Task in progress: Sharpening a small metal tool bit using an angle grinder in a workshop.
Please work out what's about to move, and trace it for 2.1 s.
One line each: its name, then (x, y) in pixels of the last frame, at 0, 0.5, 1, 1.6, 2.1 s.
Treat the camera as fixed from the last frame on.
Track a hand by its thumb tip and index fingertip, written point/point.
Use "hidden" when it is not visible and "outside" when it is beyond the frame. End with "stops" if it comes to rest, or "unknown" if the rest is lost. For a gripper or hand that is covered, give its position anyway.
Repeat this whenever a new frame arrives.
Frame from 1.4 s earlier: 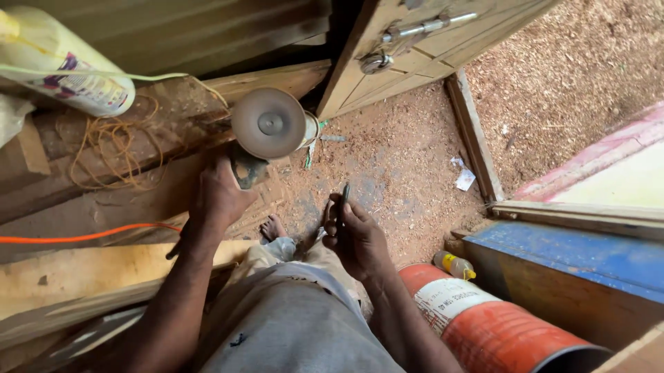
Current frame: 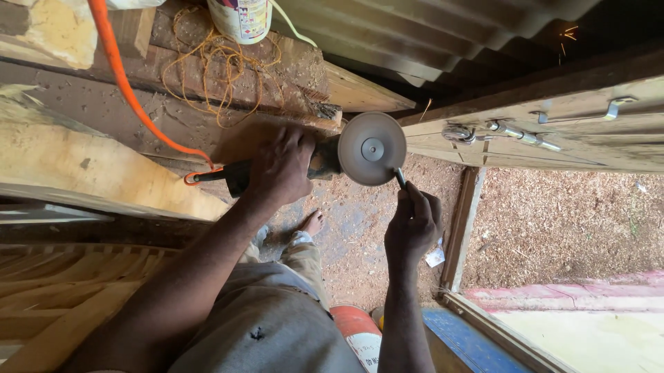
angle grinder with round disc: (316, 163) (318, 162) (318, 161) (310, 159) (277, 157)
small metal tool bit: (403, 182) (412, 185) (404, 178) (424, 194) (451, 231)
left hand: (299, 177)/(304, 144) (299, 177)/(303, 144) (299, 177)/(303, 143) (297, 182)/(300, 144) (276, 172)/(279, 133)
right hand: (404, 192)/(409, 185) (409, 195)/(414, 183) (402, 184)/(405, 179) (432, 205)/(418, 189) (459, 243)/(441, 229)

